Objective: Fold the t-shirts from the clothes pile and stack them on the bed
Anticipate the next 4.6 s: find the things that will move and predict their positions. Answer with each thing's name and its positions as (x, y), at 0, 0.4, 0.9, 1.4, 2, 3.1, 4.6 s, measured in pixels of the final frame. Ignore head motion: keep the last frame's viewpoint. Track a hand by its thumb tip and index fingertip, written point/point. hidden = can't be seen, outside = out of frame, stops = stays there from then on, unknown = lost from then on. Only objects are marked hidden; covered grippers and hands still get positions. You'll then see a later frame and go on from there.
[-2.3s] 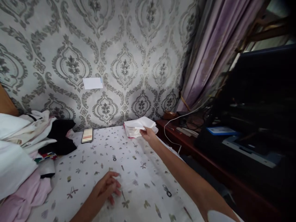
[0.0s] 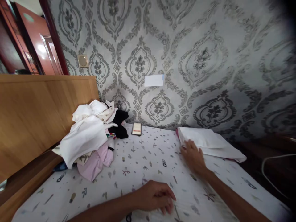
black garment with colourful stripes: (118, 129) (118, 129) (122, 120) (125, 124) (145, 176) (150, 186) (117, 133)
left hand: (178, 204)/(175, 203) (142, 162)/(145, 164) (117, 129)/(122, 125) (119, 126)/(120, 124) (138, 202)/(136, 204) (144, 180)/(150, 170) (97, 126)/(96, 124)
right hand: (179, 148)/(179, 143) (151, 170)/(148, 162) (153, 169)/(149, 164) (153, 169)/(148, 164) (157, 172)/(156, 174) (151, 208)/(154, 171) (104, 138)/(109, 135)

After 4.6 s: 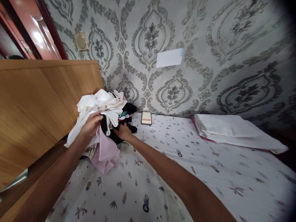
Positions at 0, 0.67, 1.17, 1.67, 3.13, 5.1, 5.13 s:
white printed t-shirt with black sleeves: (109, 125) (119, 128) (113, 118) (147, 142) (206, 182) (189, 198) (189, 198)
left hand: (105, 117)/(103, 115) (118, 135)/(116, 137) (121, 137)/(126, 131) (122, 136)/(122, 128) (137, 127)/(134, 119) (120, 152)/(115, 154) (122, 153)/(118, 153)
right hand: (113, 130)/(117, 127) (119, 119)/(115, 119) (107, 100)/(105, 104) (168, 137)/(161, 136) unknown

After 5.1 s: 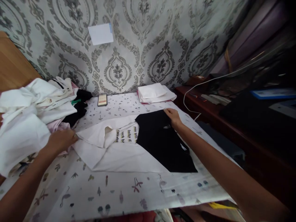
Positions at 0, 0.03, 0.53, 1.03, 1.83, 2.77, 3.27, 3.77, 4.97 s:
white printed t-shirt with black sleeves: (134, 142) (134, 142) (133, 143) (128, 134) (129, 133) (131, 130) (132, 135) (136, 143) (138, 133)
left hand: (77, 135)/(71, 138) (79, 134)/(75, 136) (95, 123)/(100, 124) (91, 112)/(94, 111) (95, 113)/(97, 111) (101, 165)/(100, 161) (89, 143)/(86, 144) (77, 158)/(75, 159) (94, 103)/(93, 103)
right hand: (163, 108)/(163, 114) (162, 109)/(161, 113) (159, 113)/(156, 110) (157, 105)/(158, 100) unknown

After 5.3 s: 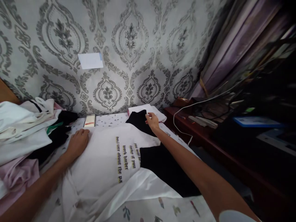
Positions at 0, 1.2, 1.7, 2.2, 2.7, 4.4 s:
white printed t-shirt with black sleeves: (127, 162) (128, 162) (126, 160) (126, 165) (126, 165) (120, 189)
left hand: (87, 136)/(89, 133) (94, 142)/(97, 139) (82, 135)/(78, 136) (100, 139)/(101, 131) (100, 171)/(104, 164) (73, 213)/(84, 199)
right hand: (145, 115)/(146, 113) (140, 130)/(137, 122) (143, 136)/(142, 131) (139, 134)/(138, 128) (146, 158)/(143, 148) (205, 220)/(201, 213)

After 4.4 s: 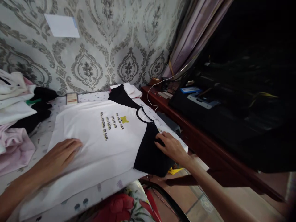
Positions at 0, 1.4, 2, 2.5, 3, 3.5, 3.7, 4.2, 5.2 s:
white printed t-shirt with black sleeves: (107, 134) (114, 133) (114, 133) (112, 134) (110, 131) (111, 132) (111, 132) (111, 131) (114, 132)
left hand: (75, 151)/(81, 147) (62, 109)/(63, 108) (64, 104)/(65, 101) (59, 123)/(55, 122) (69, 123)/(72, 123) (59, 126)/(59, 127) (53, 127)/(56, 128) (63, 112)/(61, 106) (61, 120)/(60, 115)

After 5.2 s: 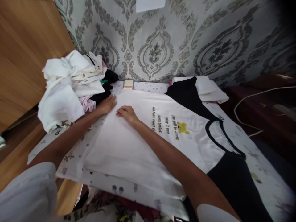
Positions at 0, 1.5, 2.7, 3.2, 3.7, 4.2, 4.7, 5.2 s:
white printed t-shirt with black sleeves: (160, 134) (155, 136) (164, 131) (152, 123) (153, 124) (160, 119) (165, 117) (163, 116)
right hand: (116, 110)/(117, 112) outside outside (244, 153)/(242, 160) (239, 157)/(240, 164) outside/(250, 158) outside/(251, 157) (258, 161)/(250, 159)

